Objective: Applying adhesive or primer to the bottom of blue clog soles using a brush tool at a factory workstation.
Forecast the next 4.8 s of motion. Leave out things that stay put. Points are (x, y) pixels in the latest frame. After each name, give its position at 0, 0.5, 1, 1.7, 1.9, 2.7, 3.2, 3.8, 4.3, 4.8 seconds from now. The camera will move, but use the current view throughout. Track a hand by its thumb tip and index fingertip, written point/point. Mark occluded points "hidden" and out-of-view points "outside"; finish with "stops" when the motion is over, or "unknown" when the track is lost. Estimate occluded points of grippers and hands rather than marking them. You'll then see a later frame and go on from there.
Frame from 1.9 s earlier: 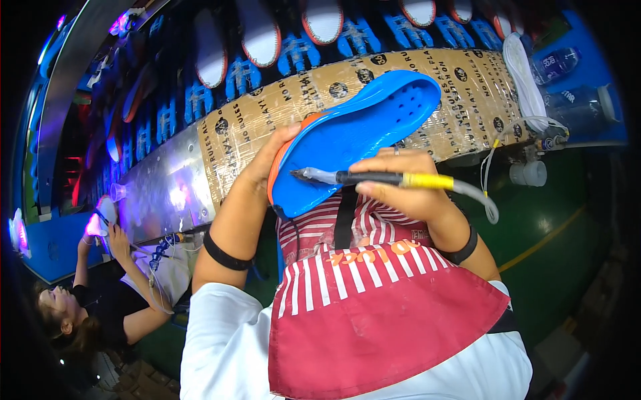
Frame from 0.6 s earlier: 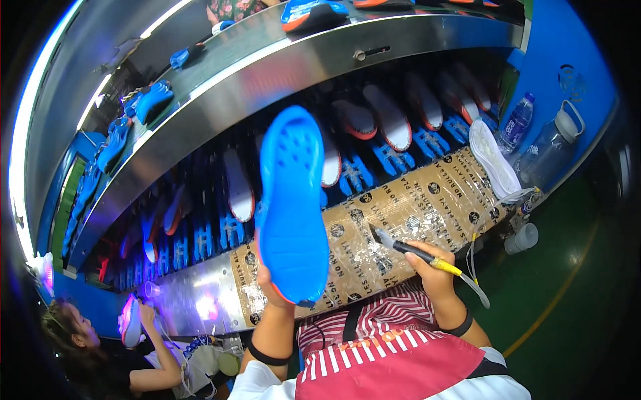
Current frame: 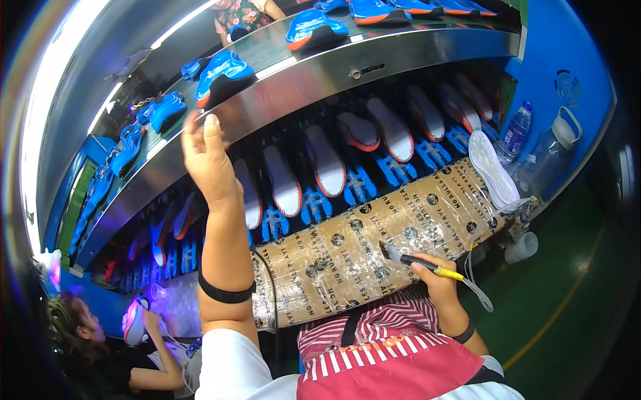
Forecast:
glue brush with black and yellow handle: (418, 262) (415, 262) (415, 264) (426, 265) (427, 263) (359, 296) (352, 316) (354, 325) (354, 320) (356, 328)
blue sole with orange trim: (223, 77) (239, 57) (245, 58) (245, 58) (245, 58) hidden hidden hidden hidden hidden
blue sole with orange trim: (168, 112) (168, 112) (166, 106) (243, 186) (299, 216) (341, 242) (309, 245) (287, 240) (364, 256) (353, 284)
left hand: (212, 114)/(199, 113) (247, 59)/(211, 53) (157, 116)/(146, 117) (232, 219)/(276, 190) (288, 245)/(324, 221) (326, 279)/(355, 262) (308, 269)/(342, 256) (273, 266)/(320, 245) (327, 260)/(342, 265) (339, 276)/(340, 280)
right hand: (413, 267)/(413, 256) (411, 267)/(411, 256) (412, 270)/(411, 259) (423, 270)/(421, 260) (424, 268)/(420, 257) (354, 295)/(351, 284) (347, 316)/(343, 304) (349, 333)/(341, 321) (352, 328)/(343, 319) (357, 329)/(342, 325)

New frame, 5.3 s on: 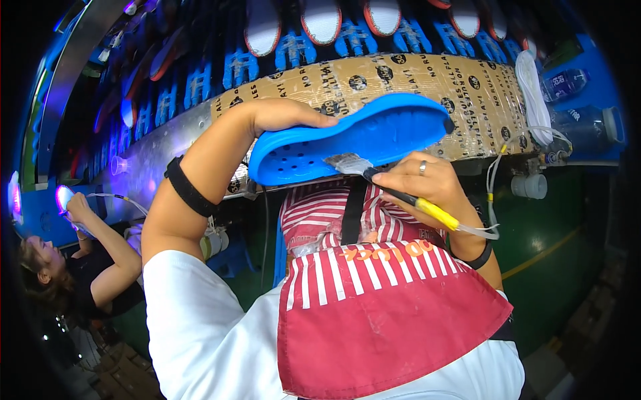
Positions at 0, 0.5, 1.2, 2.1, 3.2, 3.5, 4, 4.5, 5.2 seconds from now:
glue brush with black and yellow handle: (394, 190) (423, 166) (412, 137) (358, 172) (376, 179) (394, 181) (372, 199) (379, 203) (417, 133)
blue sole with orange trim: (351, 142) (272, 71) (331, 125) (330, 74) (302, 53) (298, 52) (387, 97) (364, 126) (356, 134)
left hand: (334, 121)/(330, 137) (262, 99)/(298, 82) (285, 135)/(346, 124) (289, 109)/(358, 88) (259, 87)/(318, 54) (236, 94)/(329, 54) (313, 71)/(359, 77) (336, 85)/(352, 104) (318, 117)/(354, 122)
right hand: (387, 202)/(380, 189) (413, 176)/(413, 153) (399, 142)/(401, 121) (348, 170)/(346, 148) (363, 187)/(360, 163) (378, 207)/(370, 181) (367, 206)/(357, 190) (377, 208)/(363, 194) (411, 134)/(407, 125)

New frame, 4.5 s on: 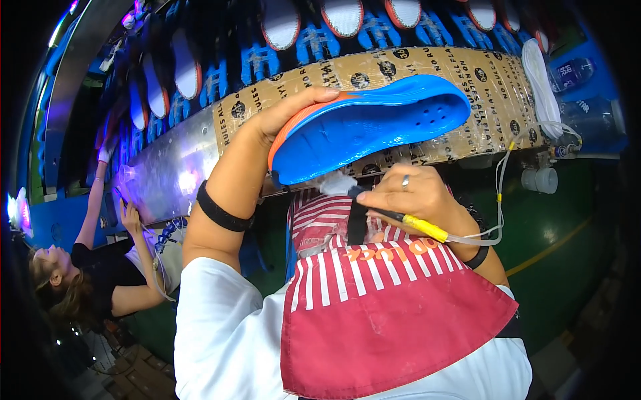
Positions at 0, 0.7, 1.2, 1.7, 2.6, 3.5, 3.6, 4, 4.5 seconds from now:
glue brush with black and yellow handle: (381, 208) (420, 133) (436, 137) (478, 137) (472, 149) (461, 148) (461, 146) (473, 146) (452, 124)
blue sole with orange trim: (366, 127) (358, 135) (325, 109) hidden hidden hidden hidden hidden hidden
blue sole with orange trim: hidden hidden hidden hidden hidden hidden hidden (245, 21) (386, 104)
left hand: (332, 87)/(352, 104) (316, 121)/(355, 123) (279, 130)/(333, 118) unknown
right hand: (380, 212)/(364, 199) (413, 135)/(410, 125) (425, 144)/(430, 123) (470, 139)/(473, 124) (466, 150)/(464, 134) (457, 149)/(455, 137) (455, 151)/(455, 137) (469, 148)/(468, 132) (437, 119)/(451, 96)

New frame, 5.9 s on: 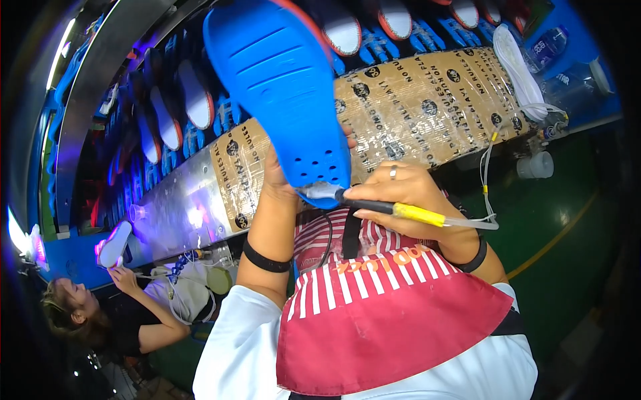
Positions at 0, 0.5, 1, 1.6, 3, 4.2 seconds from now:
glue brush with black and yellow handle: (369, 205) (374, 225) (363, 216) (375, 208) (379, 217) (418, 178)
blue sole with orange trim: (285, 100) (373, 138) (356, 164) (356, 191) (348, 187) (269, 129)
left hand: (262, 137)/(325, 110) (336, 135)/(352, 136) (341, 147)/(342, 155) (332, 168)/(346, 182) (301, 178)/(324, 177) (222, 161)/(258, 129)
right hand: (360, 225)/(351, 204) (369, 231)/(359, 222) (365, 223)/(351, 215) (371, 220)/(360, 206) (377, 228)/(364, 216) (407, 190)/(403, 170)

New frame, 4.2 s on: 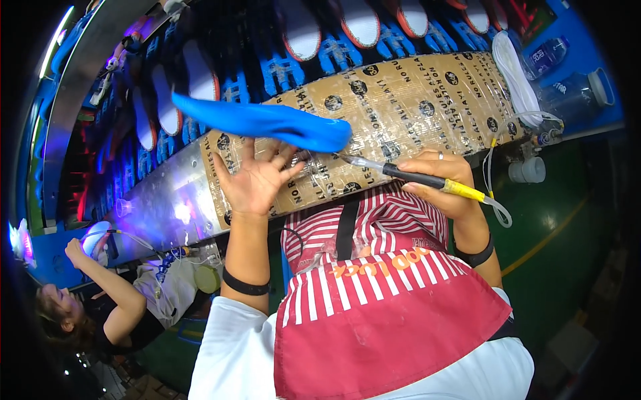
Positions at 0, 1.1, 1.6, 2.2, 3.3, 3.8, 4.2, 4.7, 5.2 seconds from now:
glue brush with black and yellow handle: (416, 178) (424, 168) (424, 151) (385, 111) (343, 168) (351, 189) (364, 194) (369, 184) (360, 203)
blue sole with orange trim: (265, 122) (304, 176) (317, 173) (316, 131) (321, 90) (303, 86) (280, 86) (281, 79) (322, 88)
left hand: (215, 153)/(254, 122) (251, 193)/(292, 175) (278, 197)/(335, 187) (264, 160)/(336, 146) (286, 143)/(324, 113) (263, 135)/(331, 103) (238, 130)/(313, 92) (225, 124)/(294, 78) (236, 122)/(296, 85)
right hand: (404, 189)/(402, 169) (419, 179)/(415, 158) (421, 156)/(412, 138) (367, 111)/(375, 90) (339, 154)/(338, 128) (335, 194)/(329, 170) (347, 210)/(340, 184) (355, 197)/(352, 170) (354, 215)/(344, 196)

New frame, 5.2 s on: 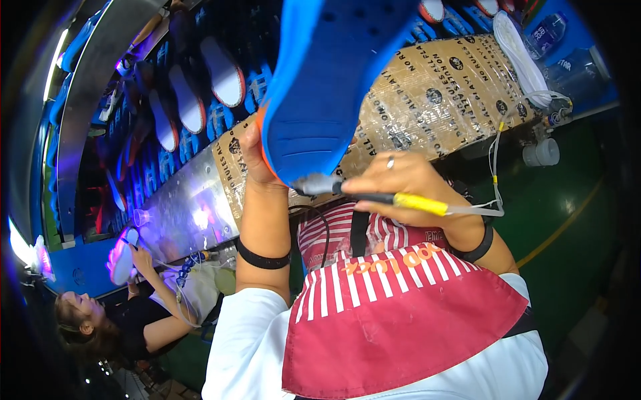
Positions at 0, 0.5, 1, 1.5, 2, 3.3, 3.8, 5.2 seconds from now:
glue brush with black and yellow handle: (368, 194) (367, 222) (376, 202) (384, 167) (430, 121) (464, 132) (460, 132) (455, 141)
blue sole with orange trim: (322, 85) (371, 135) (350, 143) (355, 147) (348, 144) hidden hidden outside
left hand: (242, 125)/(298, 85) (304, 117)/(339, 121) (303, 121)/(329, 132) (305, 147)/(337, 134) (304, 151)/(340, 137) unknown
right hand: (362, 207)/(351, 188) (368, 224)/(351, 217) (373, 210)/(358, 200) (374, 179)/(370, 166) (414, 128)/(412, 114) (459, 135)/(456, 121) (453, 135)/(452, 122) (449, 142)/(448, 132)

